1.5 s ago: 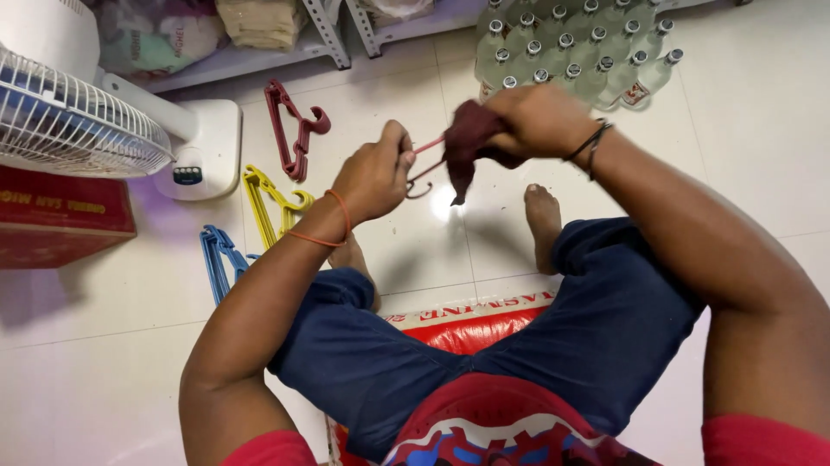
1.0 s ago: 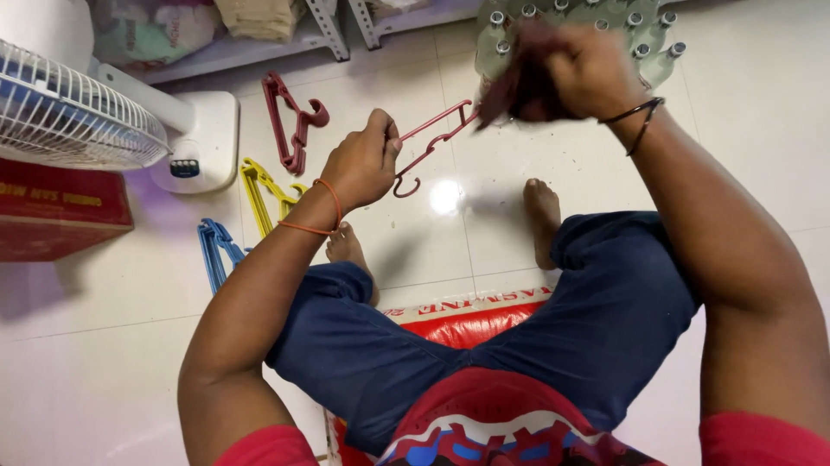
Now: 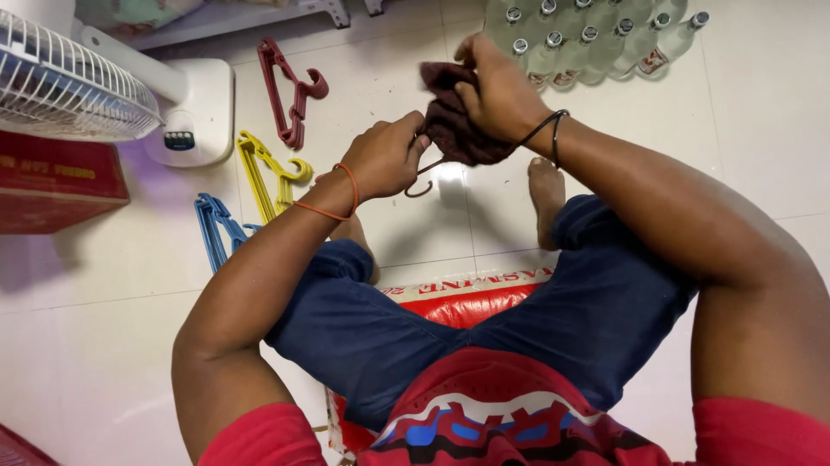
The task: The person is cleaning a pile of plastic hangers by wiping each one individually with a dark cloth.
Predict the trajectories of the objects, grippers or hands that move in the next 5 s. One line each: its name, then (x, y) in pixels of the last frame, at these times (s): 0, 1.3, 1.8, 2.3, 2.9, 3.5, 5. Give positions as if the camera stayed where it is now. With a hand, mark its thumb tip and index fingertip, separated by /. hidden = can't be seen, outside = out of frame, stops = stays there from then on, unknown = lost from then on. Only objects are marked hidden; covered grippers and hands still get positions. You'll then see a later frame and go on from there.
pinkish-red plastic hanger: (427, 155) (419, 141) (417, 149) (426, 150) (450, 113) (435, 130) (422, 144)
dark maroon cloth: (456, 119) (457, 109) (480, 81) (467, 98) (542, 9) (426, 91) (489, 64)
left hand: (420, 140)/(416, 139) (417, 125)/(413, 133) (410, 120)/(415, 131) (420, 128)/(424, 133) (415, 123)/(421, 133) (412, 131)/(410, 126) (395, 132)/(382, 129)
right hand: (464, 88)/(455, 66) (478, 108)/(470, 87) (513, 65)/(502, 73) (488, 96)/(476, 67) outside/(590, 25) (469, 97)/(478, 84) (488, 53)/(504, 74)

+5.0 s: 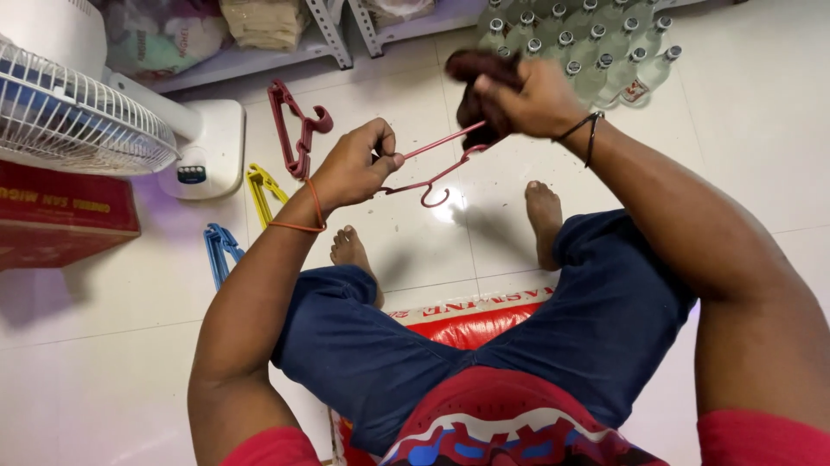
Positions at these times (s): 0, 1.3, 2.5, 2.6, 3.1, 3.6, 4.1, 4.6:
pinkish-red plastic hanger: (423, 166) (416, 167) (438, 139) (456, 133) (465, 132) (479, 149) (457, 207) (453, 174)
dark maroon cloth: (482, 93) (443, 146) (505, 84) (510, 80) (523, 68) (521, 78) (475, 132) (525, 76)
left hand: (398, 155)/(386, 153) (411, 166)/(404, 155) (416, 146)/(400, 143) (427, 148)/(412, 144) (437, 151)/(422, 148) (437, 154)/(435, 146) (430, 135)/(453, 133) (395, 143)/(406, 149)
right hand: (482, 83)/(497, 102) (453, 156)/(465, 148) (500, 69)/(497, 66) (524, 37)/(505, 52) (511, 59)/(508, 49) (527, 27)/(516, 56) (452, 98)/(451, 125) (526, 53)/(541, 24)

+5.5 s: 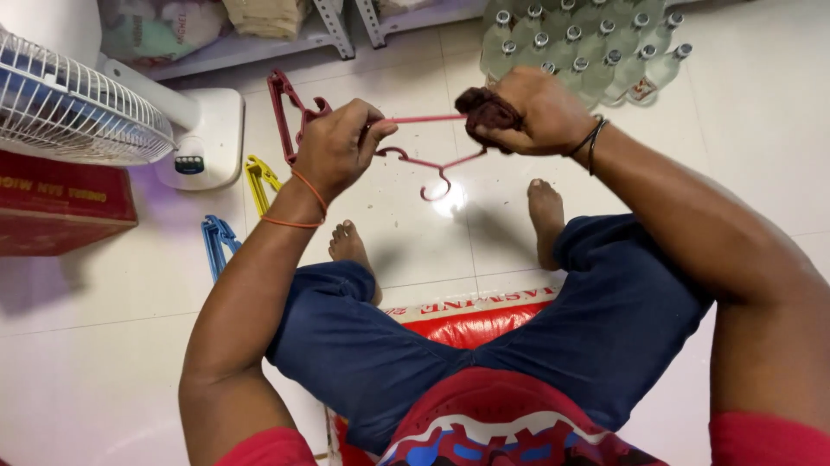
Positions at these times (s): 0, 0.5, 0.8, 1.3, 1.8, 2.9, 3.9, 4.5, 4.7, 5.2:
pinkish-red plastic hanger: (434, 140) (426, 144) (446, 167) (454, 161) (424, 163) (429, 134) (412, 127) (449, 156) (452, 160) (426, 171)
dark maroon cloth: (488, 114) (461, 129) (437, 139) (455, 114) (440, 140) (473, 109) (484, 107) (460, 118) (464, 128) (443, 157)
left hand: (393, 124)/(377, 124) (351, 84)/(348, 81) (394, 98)/(388, 91) (391, 98)/(390, 85) (363, 87)/(358, 70) (342, 86)/(347, 67) (315, 79)/(320, 62) (382, 92)/(389, 72) (389, 96)/(396, 79) (359, 83)/(364, 71)
right hand: (478, 124)/(497, 118) (450, 145)/(460, 130) (439, 180)/(444, 125) (443, 132)/(453, 101) (444, 165)/(435, 136) (480, 126)/(476, 104) (483, 125)/(477, 84) (450, 102)/(457, 91) (457, 85)/(457, 76) (451, 177)/(422, 131)

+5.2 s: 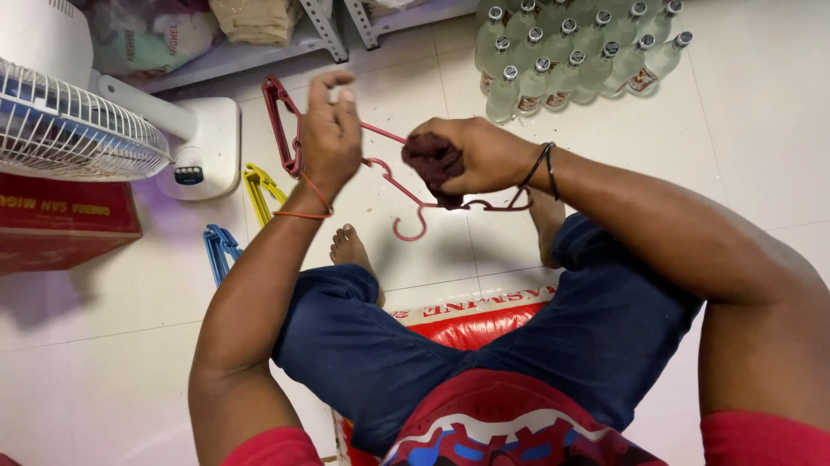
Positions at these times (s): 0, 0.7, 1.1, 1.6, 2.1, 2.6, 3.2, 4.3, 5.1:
pinkish-red plastic hanger: (418, 177) (450, 187) (442, 197) (419, 137) (412, 138) (447, 170) (454, 179) (414, 144) (431, 151)
dark maroon cloth: (434, 162) (424, 144) (420, 162) (473, 126) (471, 135) (433, 154) (428, 161) (473, 132) (454, 142)
left hand: (344, 92)/(350, 79) (384, 106)/(388, 89) (376, 107)/(381, 88) (310, 83)/(321, 69) (319, 84)/(321, 75) (381, 100)/(389, 89) (378, 100)/(388, 89) (335, 90)/(340, 77) (374, 100)/(386, 82)
right hand: (443, 182)/(411, 137) (403, 168)/(406, 120) (410, 158)/(400, 127) (462, 131)/(461, 108) (465, 133)/(456, 113) (429, 148)/(426, 119) (419, 151)/(414, 122) (458, 137)/(457, 108) (440, 138)/(440, 110)

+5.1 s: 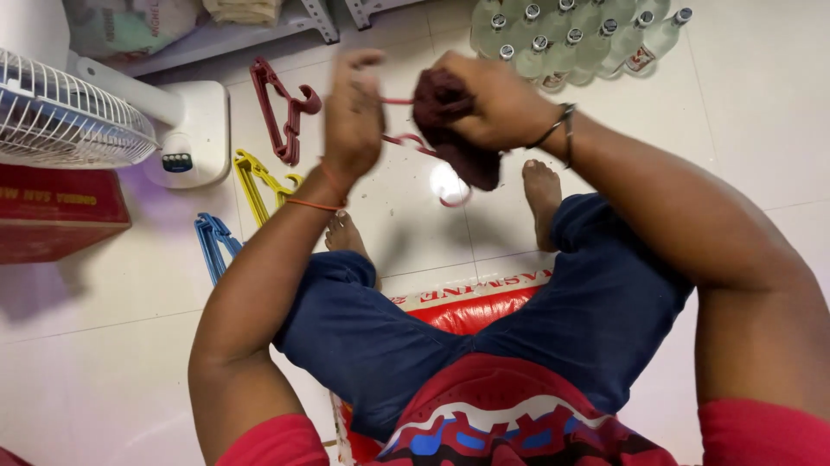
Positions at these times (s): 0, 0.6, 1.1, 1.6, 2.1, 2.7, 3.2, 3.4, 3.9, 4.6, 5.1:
pinkish-red plastic hanger: (428, 132) (394, 119) (437, 139) (425, 121) (448, 136) (437, 119) (433, 86) (436, 105) (353, 88) (408, 87) (405, 85)
dark maroon cloth: (451, 123) (481, 106) (486, 90) (492, 79) (498, 67) (517, 19) (449, 93) (475, 87) (543, 53) (416, 130) (415, 137)
left hand: (368, 78)/(380, 60) (303, 56)/(310, 74) (422, 120)/(416, 129) (398, 109)/(405, 125) (427, 121)/(431, 136) (412, 107)/(418, 125) (398, 89)/(411, 89) (408, 94)/(418, 102) (337, 82)/(354, 79) (389, 84)/(400, 69) (391, 88)/(399, 76)
right hand: (437, 119)/(437, 89) (482, 111)/(472, 87) (506, 73)/(493, 49) unknown

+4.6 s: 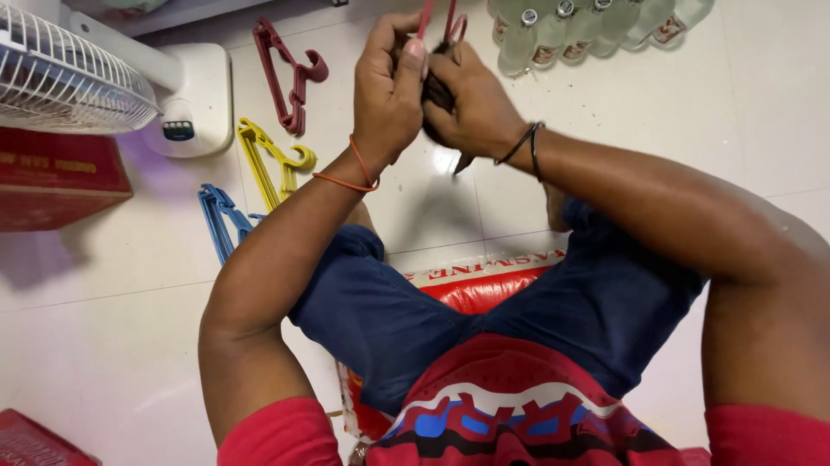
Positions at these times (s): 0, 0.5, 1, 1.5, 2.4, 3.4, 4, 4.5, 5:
pinkish-red plastic hanger: (436, 45) (430, 44) (435, 54) (418, 40) (478, 15) (476, 17) (508, 54) (498, 33) (513, 39)
dark maroon cloth: (438, 96) (435, 104) (434, 106) (416, 133) (444, 102) (441, 110) (438, 86) (432, 130) (432, 74)
left hand: (415, 41)/(427, 25) (415, 47)/(423, 34) (419, 42)/(427, 29) (387, 29)/(398, 12) (419, 64)/(415, 79) (408, 50)/(404, 59) (429, 63)/(426, 56) (401, 32)/(416, 35) (416, 40)/(424, 42)
right hand: (426, 100)/(418, 69) (434, 115)/(428, 85) (440, 125)/(424, 79) (430, 129)/(413, 122) (447, 96)/(444, 72) (447, 123)/(440, 92) (416, 131)/(431, 107) (428, 101)/(427, 98) (420, 107)/(433, 89)

